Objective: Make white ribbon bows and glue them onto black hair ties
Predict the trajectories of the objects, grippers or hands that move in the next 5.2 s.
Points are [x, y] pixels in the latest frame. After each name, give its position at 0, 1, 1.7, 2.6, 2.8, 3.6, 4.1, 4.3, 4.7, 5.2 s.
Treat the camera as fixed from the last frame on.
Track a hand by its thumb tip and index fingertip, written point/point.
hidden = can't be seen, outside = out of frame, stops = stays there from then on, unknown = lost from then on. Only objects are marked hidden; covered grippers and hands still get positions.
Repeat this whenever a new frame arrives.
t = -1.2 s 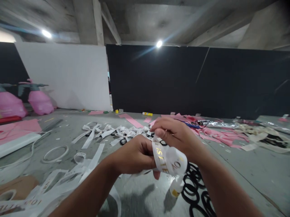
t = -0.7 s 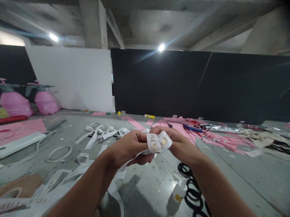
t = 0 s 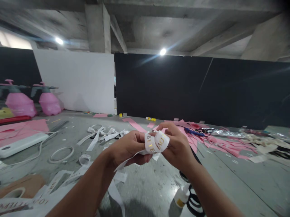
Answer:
white ribbon with gold lettering: [156, 142] [159, 166] [162, 151] [150, 137] [155, 144] [154, 132] [154, 133] [155, 134] [156, 138] [153, 173]
left hand: [159, 150]/[149, 157] [158, 175]/[153, 174] [158, 164]/[156, 170] [151, 146]/[143, 154] [156, 154]/[150, 158] [158, 136]/[150, 145] [155, 135]/[152, 130] [158, 136]/[158, 136] [156, 140]/[157, 141] [150, 179]/[151, 177]
right hand: [157, 140]/[153, 142] [153, 162]/[146, 155] [158, 138]/[155, 136] [151, 143]/[153, 150] unknown

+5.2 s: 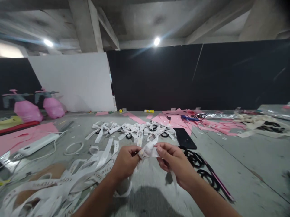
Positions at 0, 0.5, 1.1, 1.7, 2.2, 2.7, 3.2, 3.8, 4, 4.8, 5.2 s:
white ribbon with gold lettering: [149, 150] [147, 155] [147, 152] [144, 155] [147, 156] [141, 155] [144, 158] [142, 163] [144, 163] [142, 161] [142, 161]
left hand: [147, 155]/[148, 155] [145, 159]/[149, 157] [145, 159]/[148, 160] [145, 158]/[145, 154] [148, 162]/[145, 155] [144, 156]/[140, 151] [148, 160]/[144, 155] [149, 161]/[148, 157] [151, 163]/[150, 159] [148, 162]/[144, 152] [146, 157]/[140, 148]
right hand: [156, 147]/[155, 152] [153, 150]/[156, 150] [154, 150]/[157, 152] [149, 157]/[151, 157] [156, 151]/[156, 150] [146, 161]/[150, 160] [149, 156]/[148, 154] [147, 158]/[149, 152] [148, 157]/[149, 153] [145, 159]/[147, 153] [143, 164]/[145, 156]

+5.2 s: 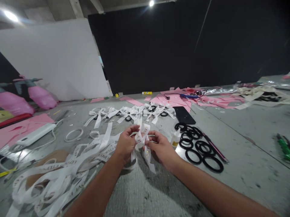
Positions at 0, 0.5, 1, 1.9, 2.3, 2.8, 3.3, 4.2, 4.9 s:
white ribbon with gold lettering: [142, 139] [144, 139] [145, 136] [142, 135] [146, 136] [151, 143] [143, 133] [146, 136] [148, 134]
left hand: [146, 135]/[140, 127] [148, 136]/[143, 131] [150, 138]/[147, 134] [147, 136]/[145, 133] [151, 140]/[149, 134] [154, 152]/[154, 138] [146, 136]/[146, 133] [142, 138]/[146, 133] [145, 139]/[146, 133]
right hand: [143, 141]/[145, 134] [147, 134]/[145, 137] [146, 134]/[146, 138] [147, 133]/[145, 135] [150, 131]/[149, 135] [153, 130]/[152, 135] [150, 132]/[148, 137] [143, 140]/[145, 141] [149, 133]/[150, 134]

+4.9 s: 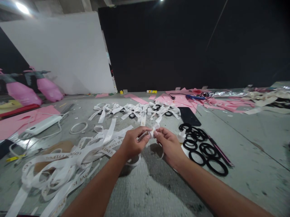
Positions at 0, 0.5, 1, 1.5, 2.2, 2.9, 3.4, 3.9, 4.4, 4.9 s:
white ribbon with gold lettering: [152, 132] [152, 133] [152, 133] [152, 133] [147, 132] [151, 127] [143, 122] [147, 135] [151, 147] [148, 141]
left hand: [149, 136]/[150, 131] [147, 138]/[148, 133] [148, 136]/[146, 133] [148, 137]/[151, 131] [141, 129]/[141, 127] [147, 132]/[147, 125] [133, 121]/[131, 122] [144, 136]/[143, 142] [155, 145]/[149, 150] [152, 141]/[154, 144]
right hand: [154, 131]/[154, 131] [154, 131]/[155, 131] [154, 131]/[158, 131] [155, 130]/[154, 127] [150, 134]/[156, 124] [156, 128]/[157, 128] [161, 129]/[163, 124] [152, 137]/[152, 123] [156, 137]/[148, 134] [156, 133]/[152, 133]

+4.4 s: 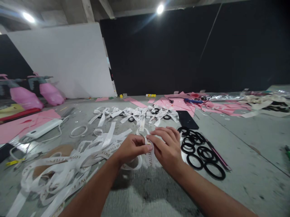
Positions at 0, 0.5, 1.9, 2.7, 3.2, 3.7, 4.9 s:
white ribbon with gold lettering: [149, 149] [146, 144] [147, 136] [141, 138] [153, 156] [147, 154] [145, 143]
left hand: [152, 148]/[147, 152] [150, 144]/[151, 147] [150, 136]/[149, 135] [141, 131]/[141, 135] [155, 166]/[149, 167] [150, 161]/[145, 162] [152, 148]/[148, 149]
right hand: [153, 140]/[146, 138] [153, 136]/[149, 136] [149, 135]/[150, 133] [148, 141]/[147, 133] [150, 140]/[144, 140] [148, 149]/[138, 142] [153, 143]/[146, 128]

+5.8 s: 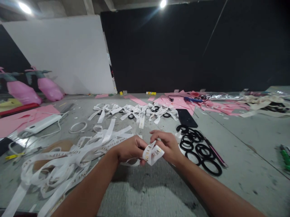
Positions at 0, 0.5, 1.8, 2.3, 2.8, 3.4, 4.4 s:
white ribbon with gold lettering: [152, 153] [151, 148] [145, 135] [149, 132] [148, 133] [148, 133] [144, 131]
left hand: [150, 161]/[149, 162] [151, 156]/[147, 159] [145, 135]/[147, 132] [147, 134]/[146, 133] [146, 135]/[149, 132] [148, 135]/[146, 134] [141, 129]/[140, 131]
right hand: [155, 141]/[152, 145] [149, 137]/[146, 137] [147, 137]/[147, 133] [150, 133]/[151, 129] [150, 133]/[149, 126] [151, 133]/[151, 125] [150, 134]/[149, 127]

